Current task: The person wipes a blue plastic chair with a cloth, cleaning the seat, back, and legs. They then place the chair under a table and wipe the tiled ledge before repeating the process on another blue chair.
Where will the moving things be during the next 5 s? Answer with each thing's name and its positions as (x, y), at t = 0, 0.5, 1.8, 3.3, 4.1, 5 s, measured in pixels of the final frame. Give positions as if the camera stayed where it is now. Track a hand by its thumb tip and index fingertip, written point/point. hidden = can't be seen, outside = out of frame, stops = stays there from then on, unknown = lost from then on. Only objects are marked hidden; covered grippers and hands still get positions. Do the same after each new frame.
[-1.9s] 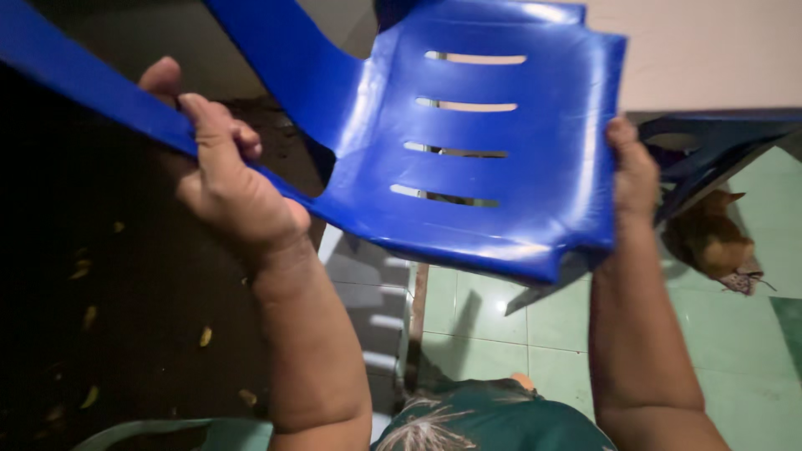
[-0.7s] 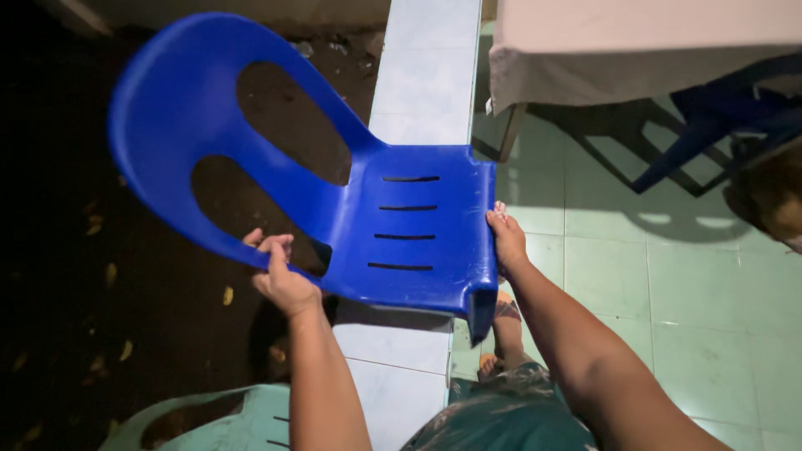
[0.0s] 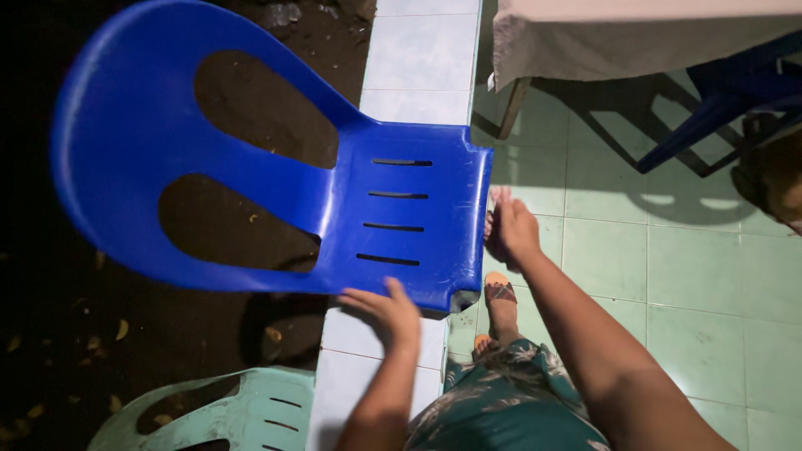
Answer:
blue plastic chair: (326, 203) (325, 199) (344, 193) (345, 185) (345, 175) (346, 178)
red and white checkered cloth: (493, 219) (469, 216) (438, 154) (440, 174) (439, 204) (468, 232)
left hand: (391, 278)/(343, 292) (446, 260)/(417, 229) (408, 219)/(377, 196) (406, 243)/(381, 217) (374, 247)/(352, 222) (363, 234)/(357, 216)
right hand: (504, 194)/(498, 210) (444, 226)/(454, 197) (414, 152)/(428, 121) (417, 186)/(416, 153) (410, 214)/(411, 189) (460, 246)/(461, 219)

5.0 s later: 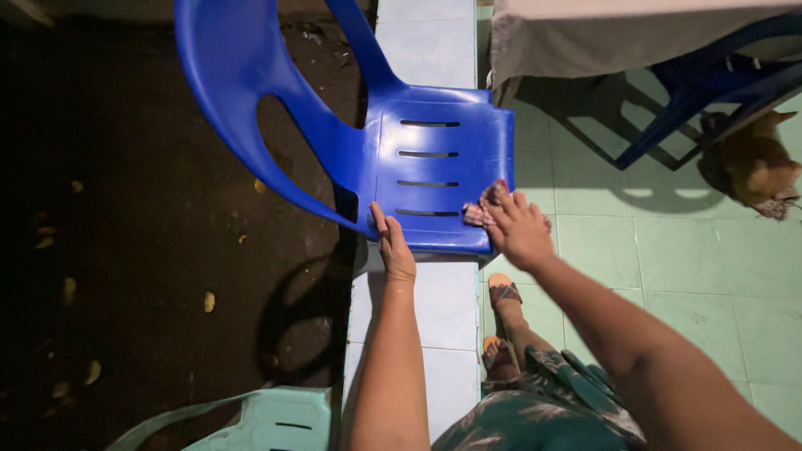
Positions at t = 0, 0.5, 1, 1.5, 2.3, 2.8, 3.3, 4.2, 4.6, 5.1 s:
blue plastic chair: (363, 160) (359, 164) (356, 162) (358, 168) (349, 178) (351, 179) (354, 181) (339, 189) (327, 196) (330, 203)
red and white checkered cloth: (494, 210) (466, 230) (487, 219) (481, 172) (479, 146) (491, 168) (490, 143) (500, 169) (458, 163) (445, 201)
left hand: (389, 217)/(374, 202) (397, 214)/(375, 201) (429, 201)/(400, 191) (448, 200)/(409, 187) (449, 201)/(411, 186) (452, 202)/(412, 186) (454, 200)/(414, 186) (437, 207)/(397, 194) (411, 181)/(386, 173) (458, 150)/(402, 130)
right hand: (487, 225)/(484, 198) (444, 241)/(434, 217) (459, 235)/(454, 210) (480, 186)/(484, 155) (472, 165)/(484, 130) (454, 173)/(463, 141) (453, 141)/(460, 108) (483, 175)/(484, 180) (438, 172)/(447, 170) (434, 197)/(439, 181)

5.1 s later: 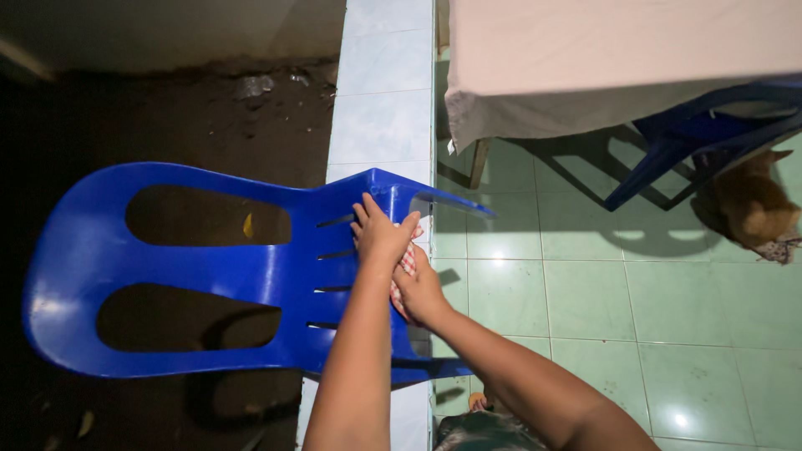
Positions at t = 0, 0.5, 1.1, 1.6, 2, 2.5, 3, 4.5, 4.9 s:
blue plastic chair: (286, 276) (282, 274) (280, 280) (282, 284) (284, 289) (284, 296) stops
red and white checkered cloth: (406, 267) (431, 210) (424, 212) (398, 207) (441, 231) (435, 230) (422, 228) (420, 212) (434, 226)
left hand: (418, 215)/(362, 193) (410, 225)/(362, 188) (411, 240)/(362, 195) (416, 219)/(364, 186) (405, 216)/(370, 193) (388, 206)/(382, 211) (386, 204)/(382, 209) (383, 205)/(377, 197) (419, 210)/(407, 204)
right hand: (393, 265)/(401, 245) (438, 193)/(443, 190) (421, 197)/(418, 204) (397, 196)/(392, 203) (427, 213)/(432, 204) (417, 223)/(422, 211) (408, 220)/(424, 219) (413, 248)/(399, 217) (433, 242)/(426, 220)

